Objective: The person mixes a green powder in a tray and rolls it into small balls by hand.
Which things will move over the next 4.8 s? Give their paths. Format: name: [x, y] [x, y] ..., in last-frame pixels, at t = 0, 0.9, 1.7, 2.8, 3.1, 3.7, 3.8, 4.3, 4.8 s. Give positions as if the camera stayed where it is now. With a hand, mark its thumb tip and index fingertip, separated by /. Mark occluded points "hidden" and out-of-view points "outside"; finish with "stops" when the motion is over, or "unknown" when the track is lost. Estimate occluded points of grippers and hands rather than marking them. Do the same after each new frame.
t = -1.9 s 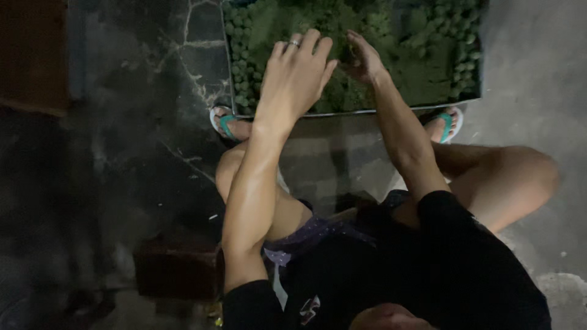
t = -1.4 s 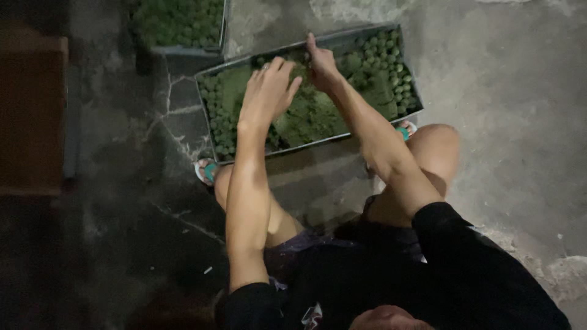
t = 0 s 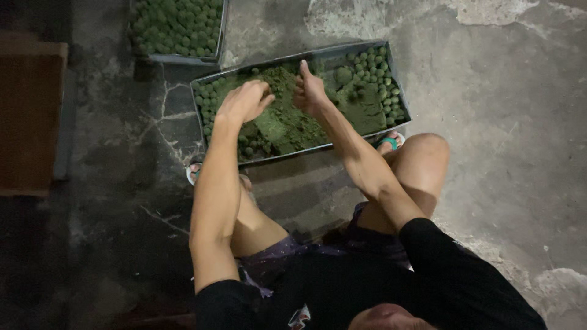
green powder ball: [299, 91] [287, 87] [301, 82] [299, 78] [300, 78] [297, 79] [298, 79] [307, 79] [305, 79]
right hand: [304, 61]/[306, 84] [288, 65]/[279, 80] [300, 57]/[288, 70] [297, 57]/[287, 58] [298, 55]/[289, 55] [294, 61]/[286, 63] [300, 56]/[289, 63] [301, 60]/[296, 63] [309, 52]/[294, 68]

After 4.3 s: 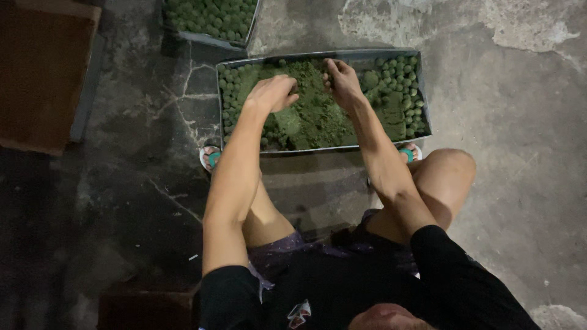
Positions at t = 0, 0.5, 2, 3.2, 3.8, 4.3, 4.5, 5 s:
green powder ball: [332, 81] [330, 80] [325, 81] [321, 87] [321, 83] [326, 89] [320, 90] [315, 91]
left hand: [296, 98]/[290, 91] [299, 98]/[293, 88] [300, 97]/[295, 91] [303, 98]/[298, 89] [307, 94]/[301, 86] [291, 98]/[284, 94] stops
right hand: [329, 61]/[324, 62] [339, 54]/[322, 67] [324, 66]/[319, 66] [320, 70]/[314, 77] [326, 69]/[317, 73] [334, 65]/[327, 85] [322, 68]/[314, 88] [314, 73]/[307, 84]

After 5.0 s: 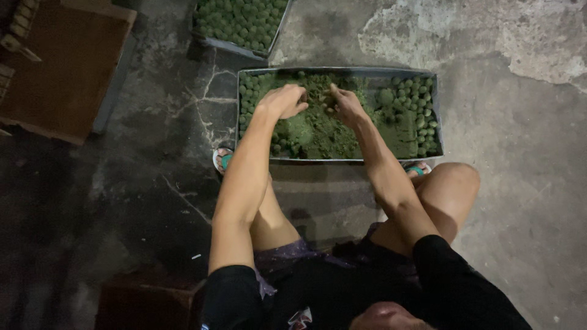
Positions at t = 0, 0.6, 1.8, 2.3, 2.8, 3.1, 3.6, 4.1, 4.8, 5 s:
green powder ball: [333, 102] [361, 120] hidden hidden hidden [327, 130] [356, 110] [362, 86] [367, 76] [362, 64]
left hand: [305, 106]/[300, 101] [307, 110]/[304, 105] [299, 99]/[295, 93] [292, 95]/[288, 89] [291, 89]/[286, 83] [293, 92]/[289, 87] [295, 90]/[292, 83] [305, 88]/[301, 80] stops
right hand: [334, 85]/[326, 95] [369, 103]/[355, 116] [347, 135]/[368, 128] [314, 118]/[331, 100] [305, 122]/[304, 107] [327, 126]/[320, 121] [361, 91]/[357, 102] [363, 70]/[358, 66] [377, 49]/[376, 68] [367, 41]/[354, 57]

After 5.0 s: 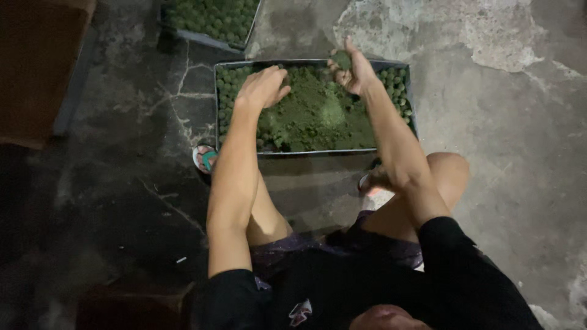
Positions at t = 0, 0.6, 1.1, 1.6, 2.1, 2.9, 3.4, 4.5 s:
green powder ball: [342, 60] [324, 86] [330, 86] [323, 89] [323, 88] [321, 89] [320, 89] [327, 90]
right hand: [346, 35]/[333, 52] [327, 66]/[319, 75] [342, 61]/[335, 79] [323, 72]/[315, 76] [319, 74]/[318, 76] [322, 74]/[317, 71] [321, 75]/[321, 65] [327, 74]/[326, 70]

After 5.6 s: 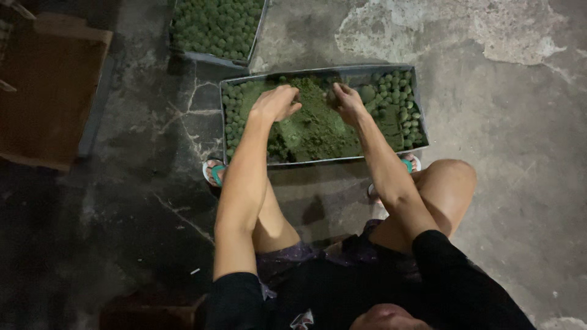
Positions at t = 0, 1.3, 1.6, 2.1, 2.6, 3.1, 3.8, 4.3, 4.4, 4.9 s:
right hand: [338, 84]/[334, 84] [342, 87]/[334, 88] [353, 79]/[330, 91] [336, 87]/[332, 86] [350, 82]/[333, 93] [337, 88]/[327, 91] [338, 85]/[332, 91] [350, 78]/[333, 82] [352, 80]/[335, 84] [340, 82]/[330, 90]

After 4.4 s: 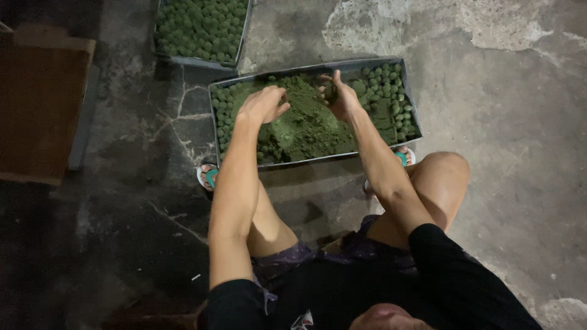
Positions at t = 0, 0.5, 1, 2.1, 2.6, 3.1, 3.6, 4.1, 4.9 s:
right hand: [339, 74]/[323, 79] [327, 77]/[318, 85] [321, 84]/[319, 87] [319, 92]/[317, 92] [325, 85]/[321, 89] [320, 88]/[318, 91] [331, 78]/[323, 91] [325, 84]/[318, 93] [322, 87]/[316, 92]

